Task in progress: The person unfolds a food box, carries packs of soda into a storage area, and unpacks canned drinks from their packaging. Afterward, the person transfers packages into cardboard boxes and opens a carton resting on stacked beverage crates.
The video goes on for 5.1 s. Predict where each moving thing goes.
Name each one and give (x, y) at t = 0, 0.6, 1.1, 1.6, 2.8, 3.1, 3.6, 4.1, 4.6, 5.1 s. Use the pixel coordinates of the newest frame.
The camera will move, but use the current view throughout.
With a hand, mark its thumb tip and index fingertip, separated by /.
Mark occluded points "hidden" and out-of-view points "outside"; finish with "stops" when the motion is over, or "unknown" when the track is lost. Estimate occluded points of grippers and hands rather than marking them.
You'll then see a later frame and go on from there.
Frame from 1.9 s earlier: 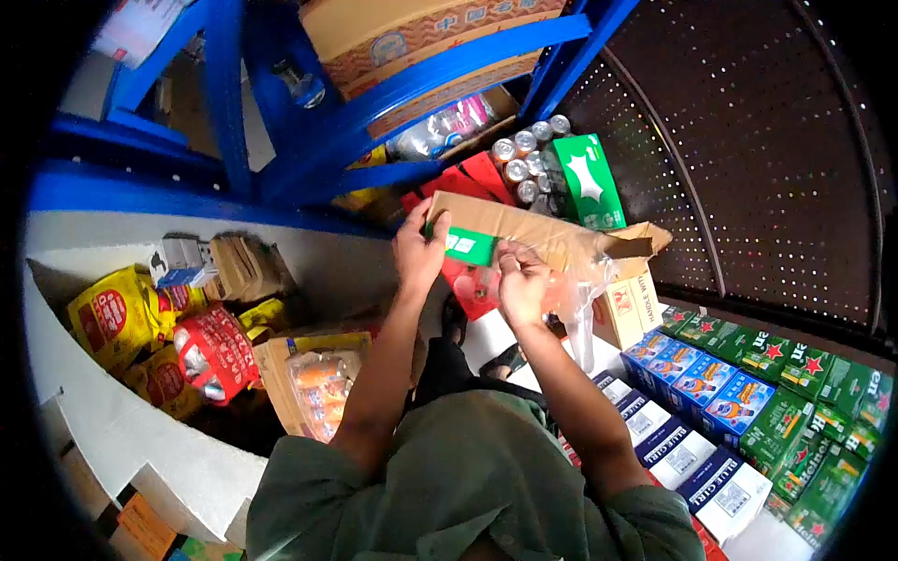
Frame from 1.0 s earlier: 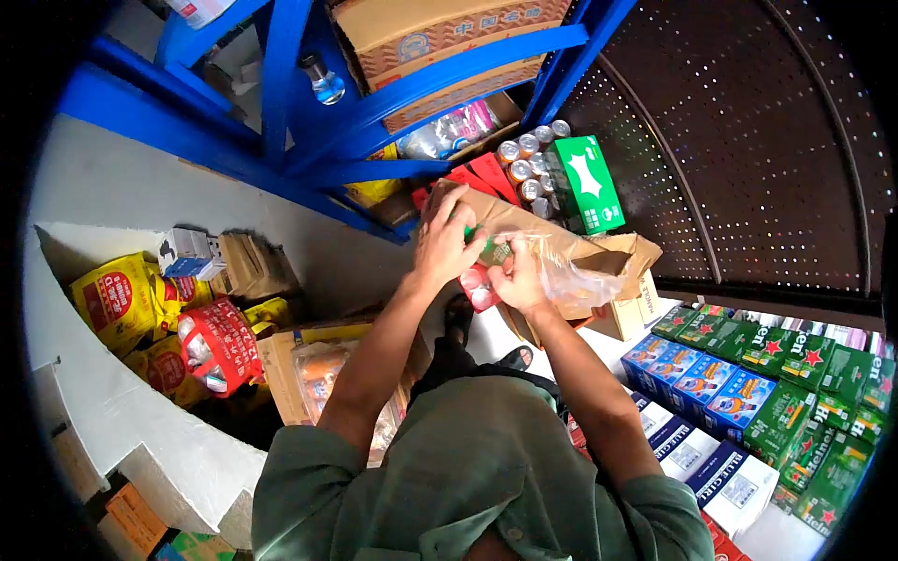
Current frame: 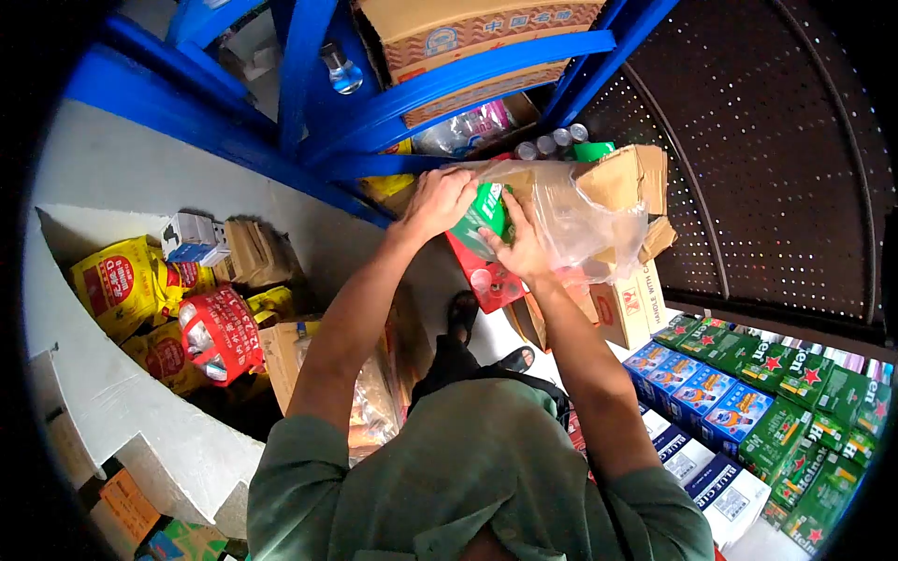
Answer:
cardboard tray with clear plastic wrap: (564, 210) (539, 193) (535, 189) (511, 189) stops
green Sprite can pack: (483, 217) (507, 273) (506, 270) (504, 270) (509, 272) (510, 272) (512, 273) (517, 271) (516, 267) (511, 265)
left hand: (475, 183)/(465, 186) (456, 226)/(459, 233) (463, 254)/(463, 234) (470, 264)/(454, 251) (461, 235)/(459, 244) (462, 231)/(464, 247) (460, 236)/(463, 247) (456, 227)/(461, 237) (441, 223)/(442, 233) (436, 219)/(436, 230)
right hand: (487, 232)/(506, 190) (501, 256)/(498, 238) (491, 233)/(503, 233) (491, 233)/(502, 232) (471, 247)/(464, 235) (467, 250)/(471, 239) (472, 253)/(473, 247) (469, 251)/(476, 248) (474, 277)/(475, 275) (505, 317)/(504, 311)

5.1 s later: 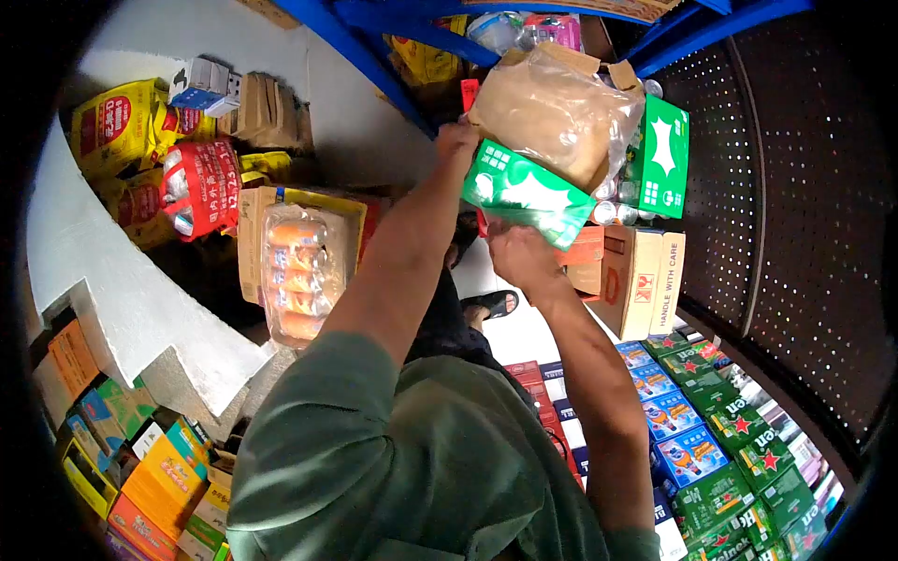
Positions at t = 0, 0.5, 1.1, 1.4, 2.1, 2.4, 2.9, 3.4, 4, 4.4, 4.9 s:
cardboard tray with clear plastic wrap: (554, 115) (554, 112) (544, 111) (544, 115) (553, 124) (517, 168) (528, 160) (528, 162) (654, 410) (647, 416) (638, 390)
green Sprite can pack: (529, 195) (530, 193) (526, 196) (525, 199) (516, 187) (542, 125) (686, 173) stops
left hand: (464, 118)/(459, 130) (465, 114)/(461, 129) (462, 186)/(456, 203) (453, 193)/(456, 195) (460, 200)/(467, 205) (469, 211)/(477, 213) (429, 190)/(444, 198) (447, 212)/(451, 200) (589, 384)/(619, 352) (563, 380)/(578, 346) (485, 316)/(479, 299)
right hand: (500, 244)/(501, 238) (515, 266)/(523, 258) (480, 219)/(483, 199) (477, 235)/(478, 218) (464, 200)/(484, 142) (550, 137)/(592, 77) (684, 122)/(717, 114) (622, 234)/(649, 208) (600, 421)/(612, 411) (617, 446)/(614, 443) (649, 376)/(665, 366)

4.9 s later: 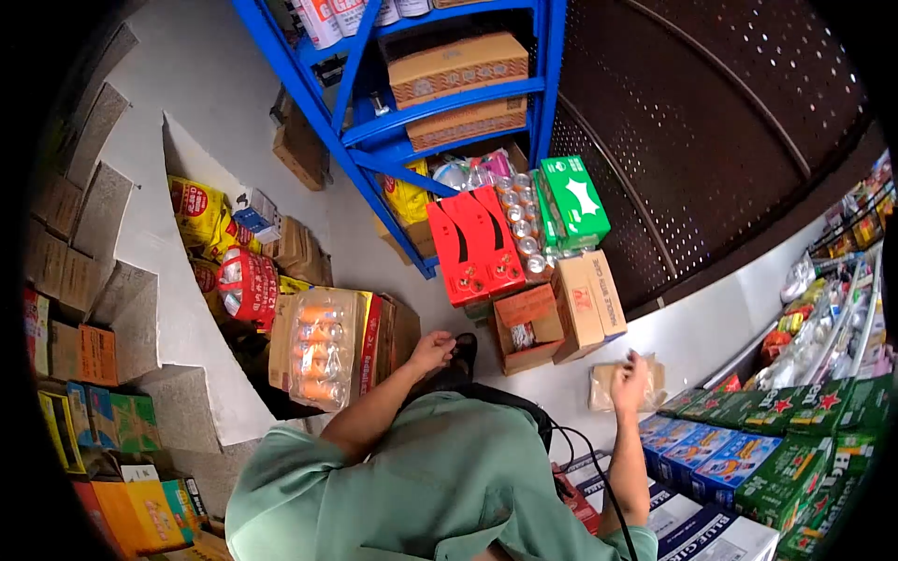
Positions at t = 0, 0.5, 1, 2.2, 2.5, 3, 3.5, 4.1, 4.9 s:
green Sprite can pack: (574, 198) (571, 192) (524, 131) (501, 39) stops
green Sprite can pack: (551, 215) (551, 215) hidden (556, 200) (546, 201) (449, 69) (446, 45) (453, 48) (453, 48)
left hand: (454, 342)/(450, 336) (451, 294)/(452, 294) (485, 202)/(489, 192) (440, 235)/(444, 229) (458, 241)/(458, 224) (466, 128)/(429, 90) (438, 68)/(418, 44) (447, 67)/(428, 47) (580, 349)/(566, 345)
right hand: (621, 369)/(633, 355) (558, 229)/(597, 194) (525, 155)/(550, 117) (542, 232)/(578, 203) (547, 217)/(573, 202) (449, 103)/(475, 59) (426, 55)/(445, 32) (554, 329)/(561, 325) (624, 441)/(626, 438)

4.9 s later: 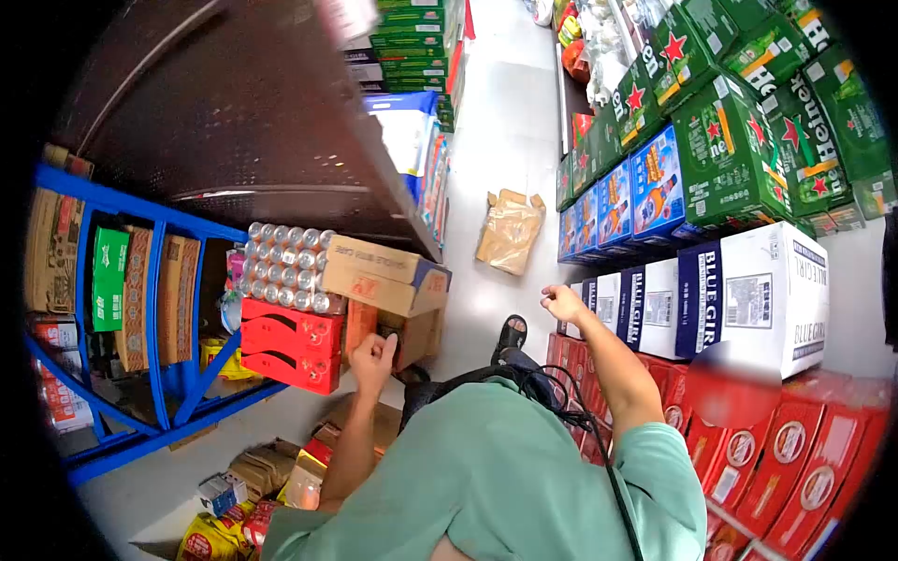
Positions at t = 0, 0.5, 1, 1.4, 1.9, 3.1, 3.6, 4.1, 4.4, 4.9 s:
cardboard tray with clear plastic wrap: (509, 231) (509, 231) (513, 210) (511, 184) (522, 88) outside outside outside outside outside
left hand: (396, 336)/(387, 346) (515, 291)/(507, 291) (481, 285)/(475, 286) (490, 269)/(484, 269) (509, 143)/(501, 150) outside outside outside outside outside
right hand: (543, 301)/(544, 293) (550, 288)/(548, 284) (509, 251)/(512, 241) (509, 219)/(509, 220) (529, 89)/(528, 92) outside outside outside outside outside

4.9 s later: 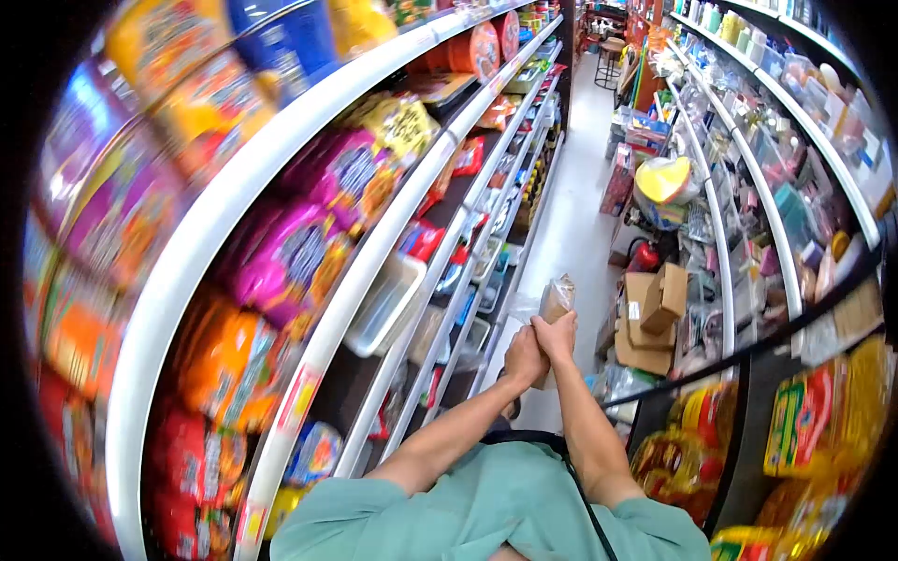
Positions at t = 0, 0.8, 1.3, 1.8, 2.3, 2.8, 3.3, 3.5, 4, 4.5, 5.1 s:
cardboard tray with clear plastic wrap: (556, 306) (594, 166) (595, 121) (623, 73) (628, 53) (615, 42) (583, 30) (572, 30) (529, 29) (492, 27) (456, 34)
left hand: (548, 345)/(537, 334) (600, 174)/(590, 173) (596, 140)/(591, 143) (612, 113)/(607, 118) (614, 84)/(610, 87) (608, 71)/(604, 73) (578, 64)/(578, 67) (569, 61)/(568, 64) (530, 38)/(525, 39) (493, 34)/(492, 36) (463, 48)/(462, 50)
right hand: (535, 318)/(570, 315) (595, 153)/(603, 151) (602, 113)/(608, 111) (632, 75)/(637, 74) (634, 54)/(637, 53) (620, 43)/(622, 43) (588, 29)/(585, 28) (575, 28)/(572, 27) (533, 21)/(528, 20) (496, 21)/(490, 20) (460, 22)/(453, 22)

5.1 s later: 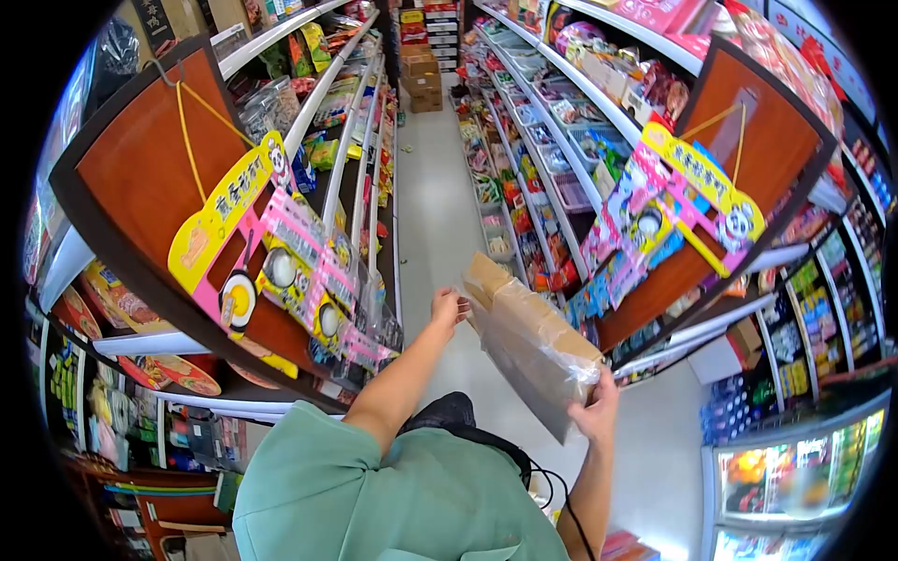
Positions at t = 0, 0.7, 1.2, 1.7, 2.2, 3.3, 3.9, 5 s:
cardboard tray with clear plastic wrap: (530, 345) (457, 172) (428, 117) (423, 87) (428, 59) (423, 56) (422, 73) (422, 71)
left hand: (455, 293)/(458, 291) (404, 166)/(409, 170) (376, 124)/(382, 128) (378, 96)/(386, 99) (392, 55)/(393, 60) (390, 68)/(392, 72) (419, 76)/(419, 72) (421, 68)/(422, 65)
right hand: (566, 401)/(582, 363) (482, 173)/(484, 156) (458, 103)/(452, 94) (448, 73)/(447, 65) (449, 55)/(450, 56) (430, 56)/(432, 61) (428, 75)/(425, 72) (426, 74)/(428, 76)

